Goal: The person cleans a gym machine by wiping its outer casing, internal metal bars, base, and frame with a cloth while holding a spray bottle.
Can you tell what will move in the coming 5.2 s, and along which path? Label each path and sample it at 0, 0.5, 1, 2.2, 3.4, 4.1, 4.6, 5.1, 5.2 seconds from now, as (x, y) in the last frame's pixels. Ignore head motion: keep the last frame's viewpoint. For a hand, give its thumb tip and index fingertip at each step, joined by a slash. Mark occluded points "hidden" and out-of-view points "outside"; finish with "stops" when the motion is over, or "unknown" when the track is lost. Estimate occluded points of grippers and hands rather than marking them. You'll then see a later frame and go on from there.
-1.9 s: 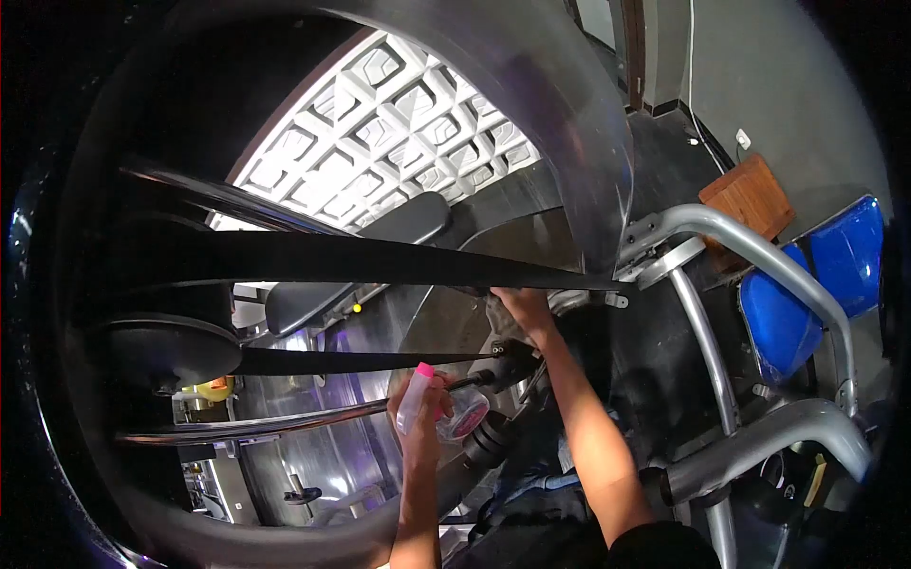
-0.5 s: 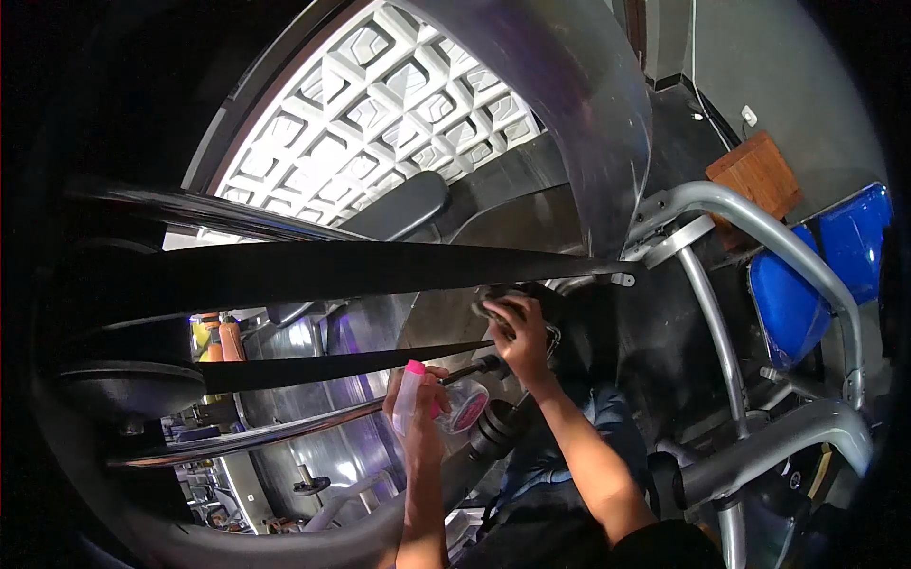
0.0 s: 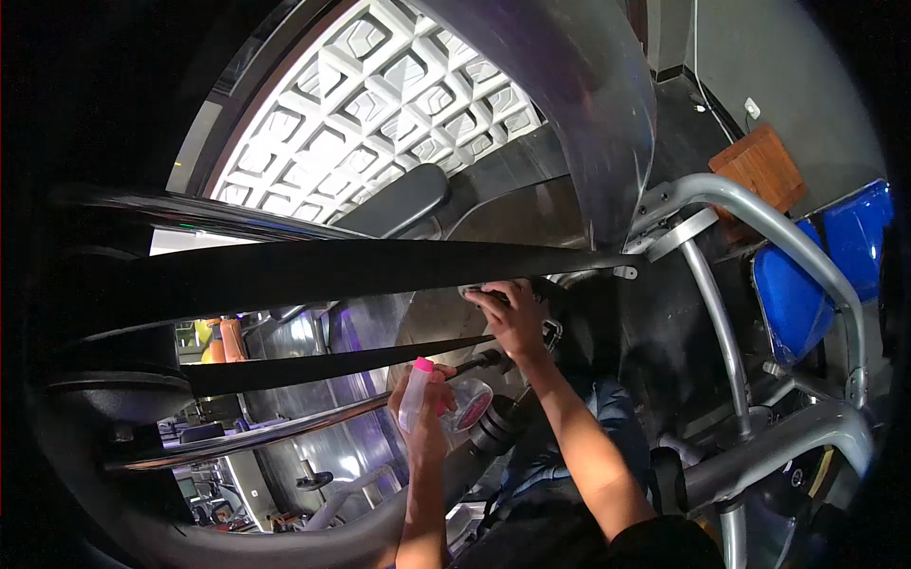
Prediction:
clear spray bottle with pink nozzle: (444, 400) (465, 403) (487, 415) (514, 400) stops
olive-grey cleaning cloth: (487, 297) (524, 300) (503, 291) (530, 286) (549, 282) (538, 280) (538, 281) (554, 309) (553, 304)
left hand: (434, 370)/(443, 371) (462, 375)/(469, 376) (483, 389)/(489, 387) (503, 385)/(512, 382) stops
right hand: (482, 301)/(470, 290) (522, 297)/(518, 283) (499, 270)/(497, 254) (526, 272)/(520, 260) (542, 265)/(538, 255) (528, 261)/(521, 258) (511, 268)/(511, 265) (545, 282)/(540, 286) (544, 281)/(537, 287)

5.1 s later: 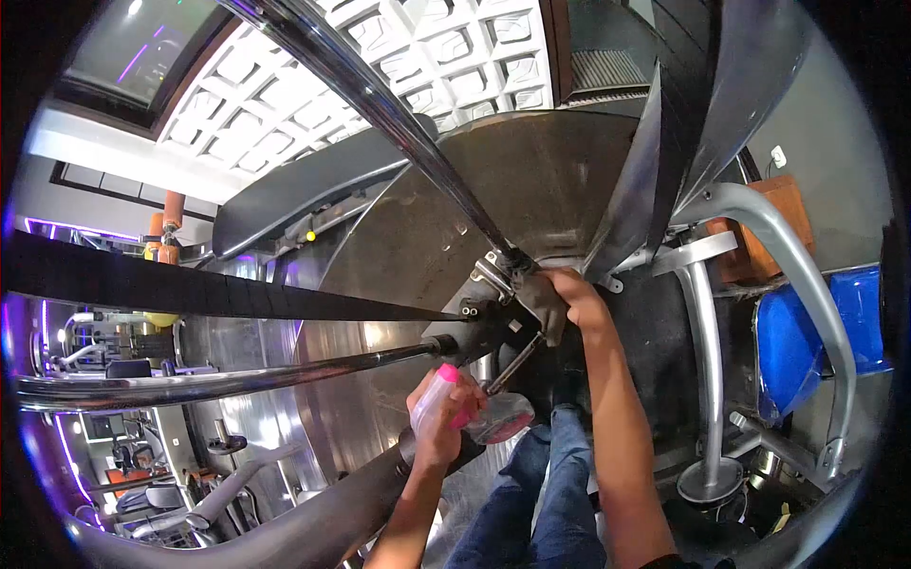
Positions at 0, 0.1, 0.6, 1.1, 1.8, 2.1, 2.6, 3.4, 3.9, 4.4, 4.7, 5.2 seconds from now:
clear spray bottle with pink nozzle: (470, 411) (470, 411) (472, 412) (469, 413) (448, 438) (390, 477) (300, 525) (245, 548) outside outside outside outside
olive-grey cleaning cloth: (539, 300) (538, 294) (533, 296) (532, 304) (424, 340) (458, 348) (366, 368) (284, 363) (102, 370) hidden (97, 374) (276, 251)
left hand: (455, 387)/(464, 384) (457, 388)/(465, 385) (458, 388)/(465, 382) (452, 388)/(463, 383) (396, 403)/(414, 395) (344, 441)/(363, 429) (243, 489)/(278, 464) (199, 511)/(225, 496) (193, 559)/(197, 558) (214, 564)/(216, 558) outside (234, 565)/(248, 556)
right hand: (536, 264)/(527, 268) (533, 263)/(523, 270) (538, 272)/(521, 271) (535, 267)/(520, 257) (411, 315)/(379, 291) (434, 312)/(419, 293) (350, 327)/(319, 274) (258, 301)/(233, 230) (36, 257)/(48, 156) unknown

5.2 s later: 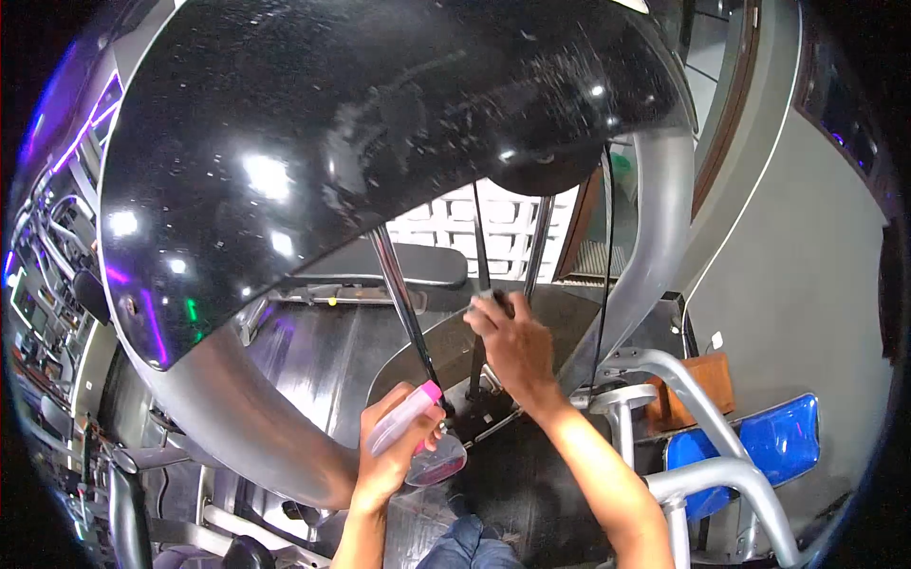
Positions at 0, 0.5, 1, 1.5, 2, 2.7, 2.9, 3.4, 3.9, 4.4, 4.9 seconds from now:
clear spray bottle with pink nozzle: (421, 438) (437, 449) (435, 464) (439, 466) (439, 464) (438, 464) (438, 465) (438, 465) (439, 467) (438, 464) (432, 459)
olive-grey cleaning cloth: (488, 304) (480, 323) (471, 327) (472, 393) (478, 392) (447, 400) (448, 396) (446, 393) (451, 410) (440, 394) (442, 382)
left hand: (432, 412)/(435, 412) (443, 421)/(447, 425) (435, 440)/(440, 446) (437, 437)/(444, 445) (440, 437)/(445, 443) (443, 438)/(446, 443) (443, 440)/(446, 445) (443, 440)/(445, 446) (437, 441)/(443, 446) (439, 439)/(445, 445) (430, 433)/(435, 438)
right hand: (478, 325)/(473, 311) (476, 344)/(463, 325) (473, 346)/(458, 332) (472, 402)/(469, 401) (475, 401)/(466, 395) (440, 385)/(433, 373) (440, 382)/(433, 365) (447, 404)/(443, 386) (451, 417)/(437, 415) (440, 378)/(437, 364) (432, 358)/(427, 343)

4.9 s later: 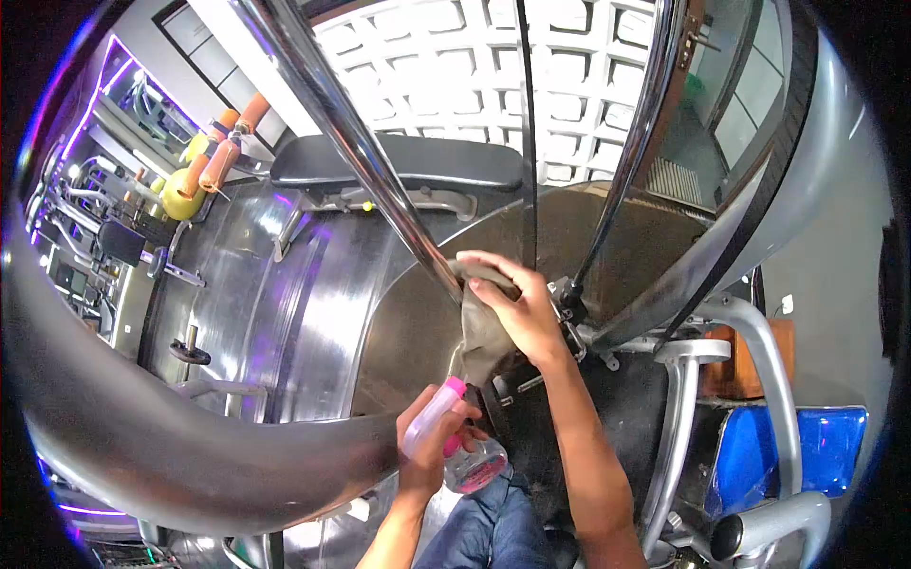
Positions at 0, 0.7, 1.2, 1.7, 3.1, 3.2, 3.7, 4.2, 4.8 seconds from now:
clear spray bottle with pink nozzle: (455, 441) (429, 462) (406, 473) (363, 503) (277, 486) (267, 486) (254, 480) (264, 420) (235, 453)
olive-grey cleaning cloth: (484, 319) (443, 285) (454, 303) (424, 266) (403, 166) (404, 204) (371, 104) (302, 86) (367, 141)
left hand: (457, 402)/(465, 405) (451, 433)/(454, 433) (432, 445)/(435, 441) (394, 478)/(409, 467) (285, 458)/(316, 428) (279, 470)/(309, 435) (279, 482)/(306, 435) (281, 381)/(310, 363) (262, 424)/(278, 411)
right hand: (471, 280)/(464, 257) (455, 323)/(413, 305) (474, 321)/(443, 320) (441, 303)/(401, 288) (382, 177)/(371, 95) (391, 210)/(360, 135) (367, 192)/(276, 166) outside unknown

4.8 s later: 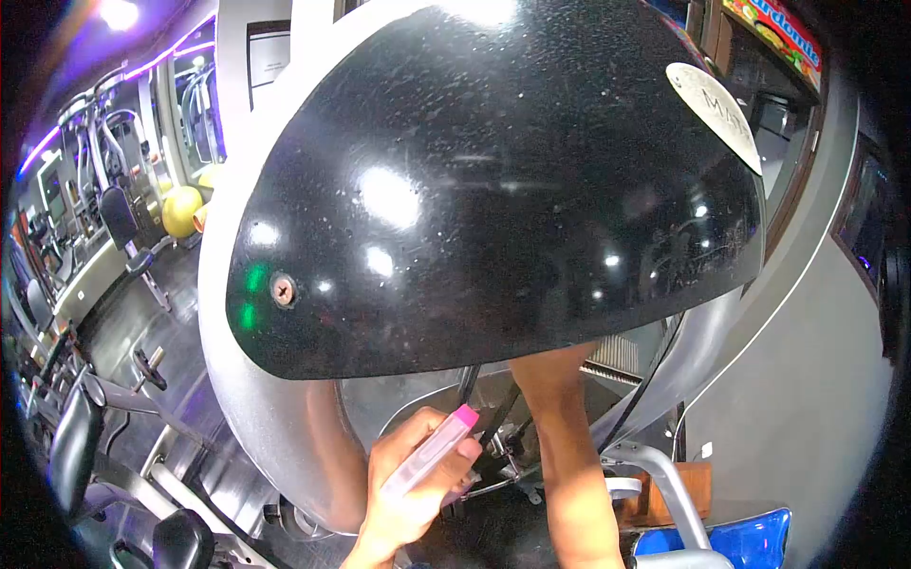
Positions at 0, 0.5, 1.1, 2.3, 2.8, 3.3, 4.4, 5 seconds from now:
clear spray bottle with pink nozzle: (436, 457) (434, 466) (444, 512) (373, 564) (364, 562) (372, 557) (390, 554) (390, 553)
olive-grey cleaning cloth: (502, 372) (500, 378) (493, 453) (430, 542) (413, 548) (400, 552) (410, 494) (406, 487)
left hand: (474, 440)/(465, 440) (466, 454)/(464, 452) (459, 490)/(458, 489) (396, 563)/(392, 559) (387, 566)/(384, 561) (395, 561)/(391, 554) (414, 557)/(413, 548) (414, 559)/(413, 549)
right hand: (474, 299)/(508, 255) (541, 290)/(554, 273) (491, 433)/(492, 413) (437, 531)/(442, 513) (427, 539)/(440, 532) (427, 535)/(432, 527) (417, 482)/(413, 474) (415, 470)/(406, 466)

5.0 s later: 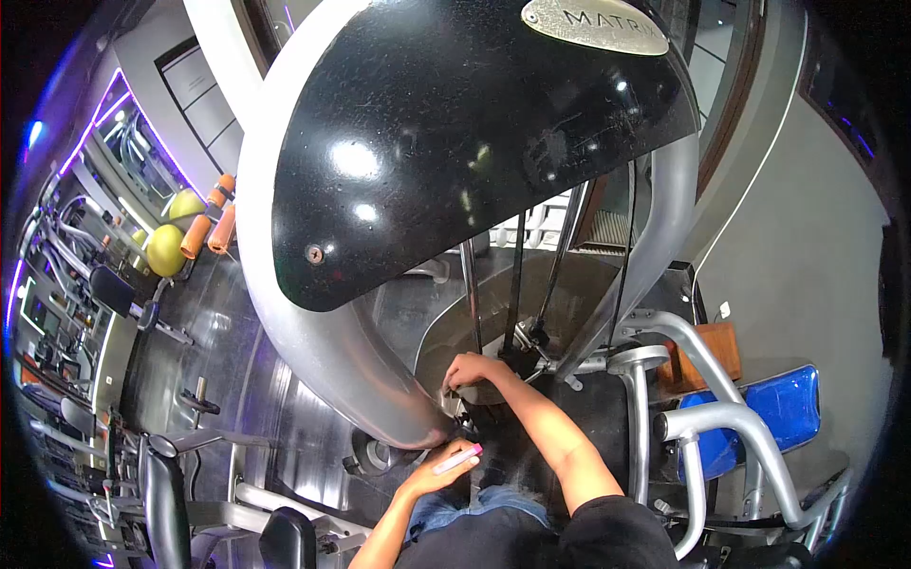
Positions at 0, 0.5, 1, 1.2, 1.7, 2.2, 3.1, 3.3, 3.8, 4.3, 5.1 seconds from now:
clear spray bottle with pink nozzle: (457, 461) (457, 459) (454, 472) (441, 490) (337, 518) (308, 484) (342, 419) (348, 413) (347, 418) (347, 425) (352, 428)
olive-grey cleaning cloth: (454, 400) (486, 402) (504, 420) (497, 443) (419, 505) (412, 475) (414, 481) (403, 483) (381, 488) (362, 490) (367, 486)
left hand: (477, 459)/(475, 451) (479, 457)/(475, 451) (476, 468)/(471, 466) (462, 489)/(461, 486) (355, 522)/(354, 519) (328, 481)/(329, 479) (360, 437)/(357, 431) (360, 434)/(360, 429) (350, 440)/(357, 437) (351, 443)/(358, 439) (358, 446)/(362, 438)
right hand: (456, 382)/(448, 382) (464, 385)/(460, 378) (521, 393)/(506, 389) (521, 419)/(502, 412) (422, 492)/(439, 473) (413, 467)/(424, 456) (412, 474)/(427, 463) (404, 475)/(422, 468) (392, 484)/(411, 483) (379, 488)/(396, 484) (371, 482)/(380, 468)

